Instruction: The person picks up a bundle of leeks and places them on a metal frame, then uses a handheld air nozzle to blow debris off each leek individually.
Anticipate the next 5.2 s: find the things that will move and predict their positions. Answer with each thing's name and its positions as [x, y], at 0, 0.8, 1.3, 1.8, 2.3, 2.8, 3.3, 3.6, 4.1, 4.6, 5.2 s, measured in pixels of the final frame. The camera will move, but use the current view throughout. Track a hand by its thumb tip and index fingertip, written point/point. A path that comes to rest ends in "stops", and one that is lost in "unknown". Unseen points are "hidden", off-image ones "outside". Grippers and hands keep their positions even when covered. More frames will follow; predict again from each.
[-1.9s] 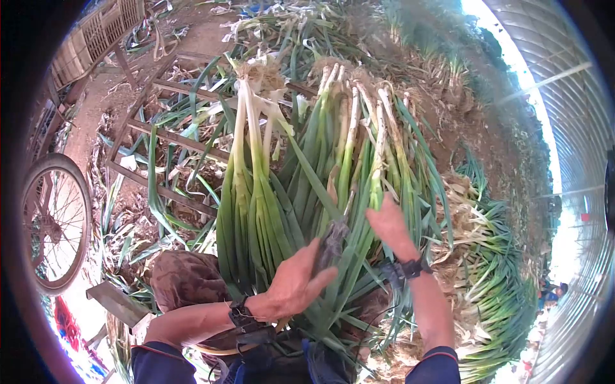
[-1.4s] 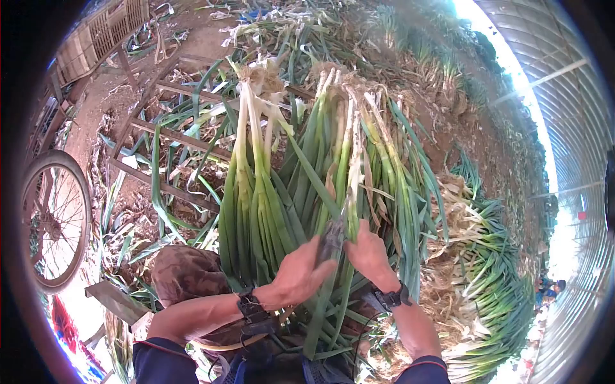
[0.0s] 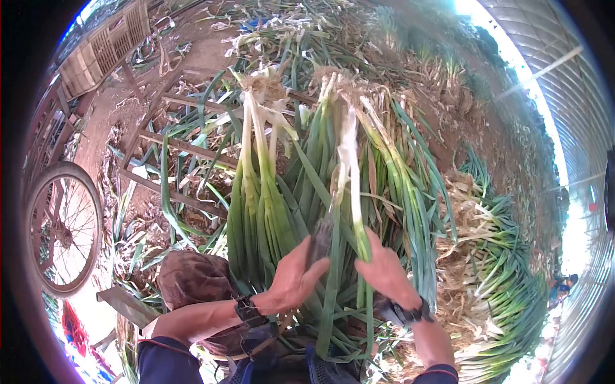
handheld air nozzle: [322, 238] [321, 221] [320, 214] [260, 157] [313, 189] [342, 241] [335, 268] [338, 272] [335, 257] [340, 226] [333, 205]
leek: [360, 232] [343, 263] [377, 231] [305, 187] [280, 217] stops
leek: hidden hidden hidden hidden [407, 181] [391, 194] [367, 210] [367, 219] [367, 227] [368, 267] [372, 264]
left hand: [327, 260]/[316, 239] [326, 238]/[310, 224] [324, 232]/[308, 215] [273, 183]/[251, 157] [313, 220]/[294, 186] [341, 269]/[326, 236] [335, 293]/[323, 262] [340, 298]/[328, 270] [340, 277]/[324, 255] [344, 242]/[334, 233] [337, 217]/[327, 222]
right hand: [360, 261]/[370, 226] [350, 303]/[356, 272] [383, 254]/[382, 223] [301, 217]/[307, 187] [410, 198]/[422, 185] [387, 235]/[402, 214] [353, 246]/[378, 205] [359, 252]/[376, 212] [361, 257]/[375, 223] [363, 296]/[377, 262] [370, 295]/[382, 262]

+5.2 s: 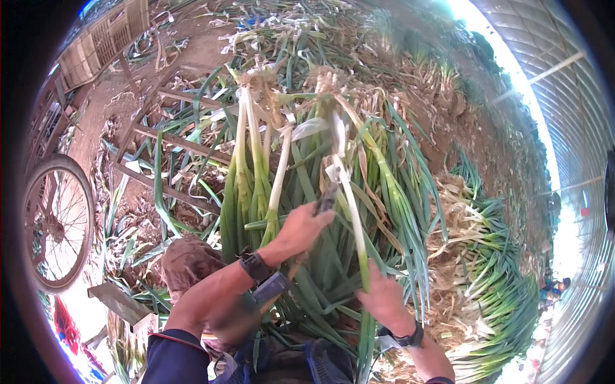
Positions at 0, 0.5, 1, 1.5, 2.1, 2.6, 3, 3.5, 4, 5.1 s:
handheld air nozzle: [326, 202] [270, 176] [276, 169] [329, 221] [329, 256] [323, 218] [325, 189] [329, 232] [227, 129] [286, 173]
leek: [363, 261] [379, 115] [257, 167] [257, 167] [257, 167] [257, 167] [257, 167] [257, 167] hidden hidden
leek: [386, 175] [386, 175] [386, 175] [386, 181] [364, 213] [363, 250] [359, 254] [381, 236] [283, 151] [280, 171]
left hand: [330, 214]/[320, 219] [280, 190]/[268, 177] [284, 190]/[267, 168] [329, 242]/[317, 214] [331, 281]/[317, 254] [328, 233]/[318, 226] [328, 201]/[317, 206] [331, 249]/[324, 240] [235, 158]/[228, 141] [292, 197]/[275, 169]
right hand: [361, 292]/[373, 259] [353, 142]/[370, 100] [367, 182]/[374, 172] [392, 207]/[400, 198] [366, 240]/[378, 217] [365, 276]/[370, 259] [362, 284]/[371, 260] [378, 266]/[383, 245] [269, 174]/[283, 155] [480, 78]/[482, 81]

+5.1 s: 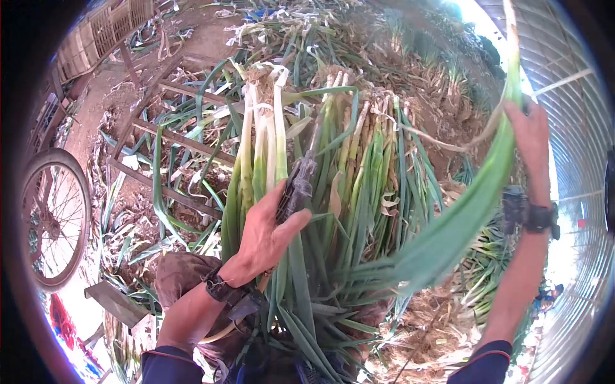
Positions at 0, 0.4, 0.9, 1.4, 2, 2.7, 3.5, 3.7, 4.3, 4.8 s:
handheld air nozzle: [299, 187] [338, 262] [345, 265] [357, 220] [349, 289] [353, 225] [288, 165] [296, 167] [339, 241] [345, 269]
leek: [507, 130] [371, 222] [366, 229] [364, 240] [365, 240] [377, 224] [244, 159] stops
leek: hidden hidden hidden hidden hidden hidden [370, 144] [369, 149] [383, 211] [374, 229]
left hand: [305, 215]/[286, 181] [341, 285]/[327, 257] [345, 287]/[335, 269] [358, 234]/[342, 232] [346, 313]/[332, 283] [354, 240]/[342, 230] [297, 200]/[272, 164] [304, 201]/[280, 163] [342, 263]/[329, 235] [346, 292]/[329, 266]
right hand: [507, 102]/[506, 104] [366, 233]/[371, 231] [365, 240]/[371, 237] [373, 256]/[372, 254] [377, 253]/[370, 256] [378, 251]/[380, 244] [367, 152]/[379, 142] [364, 157]/[368, 158] [393, 238]/[393, 215] [389, 243]/[371, 239]

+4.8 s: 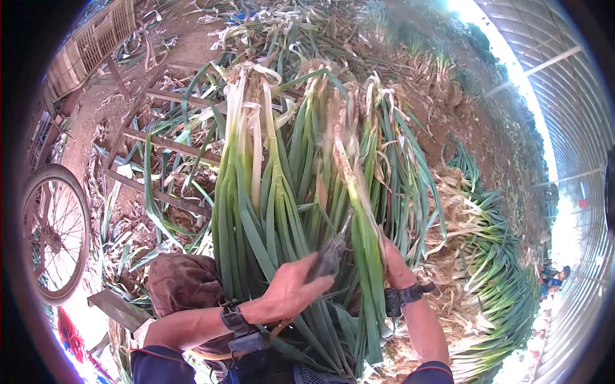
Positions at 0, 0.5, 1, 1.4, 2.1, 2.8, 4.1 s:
handheld air nozzle: [330, 257] [328, 214] [344, 269] [336, 236] [346, 229] [270, 155] [320, 250]
leek: [361, 216] [363, 244] [385, 233] [364, 284] [386, 267] hidden [255, 179]
leek: hidden hidden hidden hidden hidden [371, 160] [340, 223]
left hand: [331, 280]/[315, 255] [333, 234]/[325, 233] [340, 291]/[329, 275] [338, 252]/[324, 244] [342, 246]/[325, 235] [282, 181]/[258, 152] [324, 269]/[309, 244]
right hand: [377, 229]/[359, 227] [375, 266]/[370, 251] [392, 254]/[390, 234] [353, 321]/[374, 283] [377, 310]/[393, 274] [363, 170]/[374, 171] [342, 266]/[353, 239]

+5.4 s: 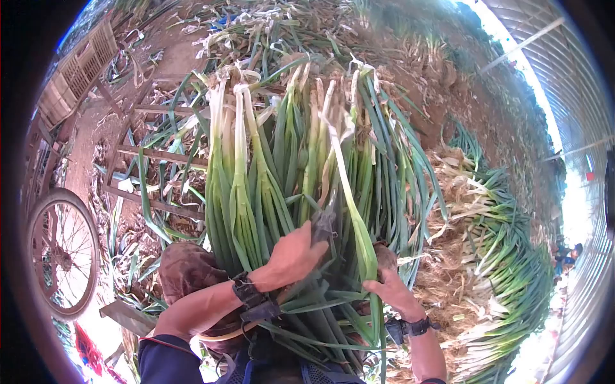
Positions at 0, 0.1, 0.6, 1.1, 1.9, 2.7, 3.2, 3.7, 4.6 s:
handheld air nozzle: [325, 225] [323, 218] [213, 143] [243, 158] [289, 219] [301, 213] [297, 183] [266, 174] hidden
leek: [357, 223] [359, 219] [254, 181] [253, 179] [250, 175] [250, 175] [250, 175] [250, 175] hidden
leek: hidden hidden hidden [354, 128] [375, 166] [330, 216] [331, 232] [350, 223] hidden
left hand: [323, 242]/[311, 231] [320, 234]/[308, 226] [224, 162]/[214, 143] [251, 178]/[233, 158] [294, 241]/[278, 212] [303, 230]/[295, 214] [300, 198]/[292, 202] [267, 194]/[258, 187] [210, 177]/[202, 178]
right hand: [364, 284]/[360, 271] [363, 285]/[360, 268] [268, 242]/[277, 225] [346, 144]/[360, 143] [380, 188]/[385, 178] [330, 259]/[345, 231] [338, 287]/[345, 256] [359, 270]/[360, 249] [253, 162]/[264, 170]

